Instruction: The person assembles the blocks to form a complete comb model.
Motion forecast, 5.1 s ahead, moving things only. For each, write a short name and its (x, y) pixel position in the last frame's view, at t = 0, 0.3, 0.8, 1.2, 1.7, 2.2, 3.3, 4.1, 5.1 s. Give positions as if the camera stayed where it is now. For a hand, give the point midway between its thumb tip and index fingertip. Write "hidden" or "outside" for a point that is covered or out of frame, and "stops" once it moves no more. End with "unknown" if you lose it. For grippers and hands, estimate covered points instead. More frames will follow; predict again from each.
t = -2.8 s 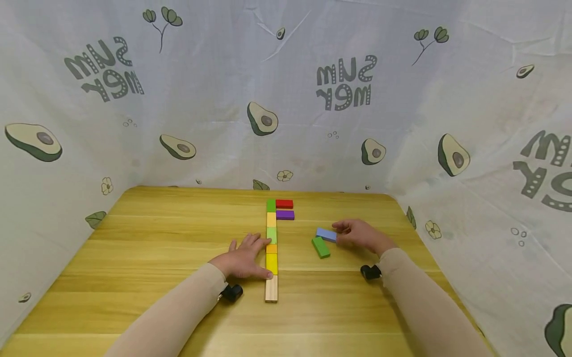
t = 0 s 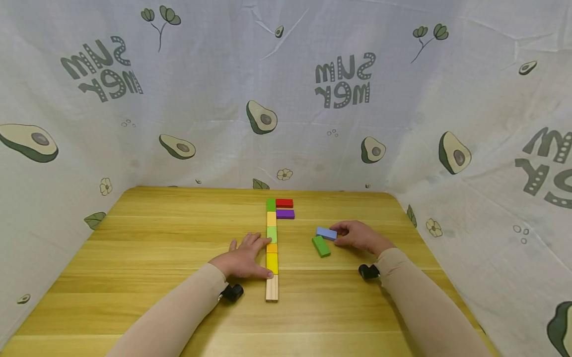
light blue wooden block: (327, 234) (327, 234) (328, 234) (326, 226) (308, 219) (292, 223) (287, 227) stops
right hand: (343, 238) (343, 238) (344, 237) (343, 227) (324, 221) (310, 225) (303, 229) stops

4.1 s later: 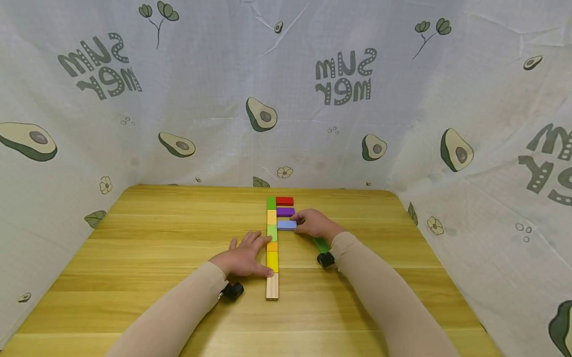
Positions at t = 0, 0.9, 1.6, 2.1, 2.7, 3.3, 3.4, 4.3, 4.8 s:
right hand: (302, 227) (303, 227) (302, 227) (303, 227) (305, 225) (327, 229) (330, 231) (332, 241) (331, 245)

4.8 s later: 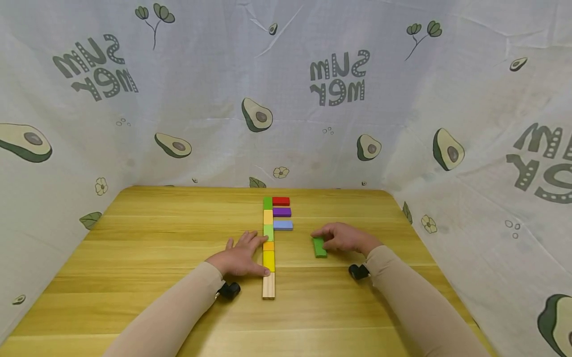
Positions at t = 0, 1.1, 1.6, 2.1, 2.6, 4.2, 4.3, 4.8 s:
green wooden block: (320, 247) (319, 246) (319, 246) (318, 246) (318, 246) (304, 238) (302, 238) (292, 238)
right hand: (327, 243) (332, 244) (333, 246) (333, 246) (333, 246) (319, 240) (317, 240) (307, 240)

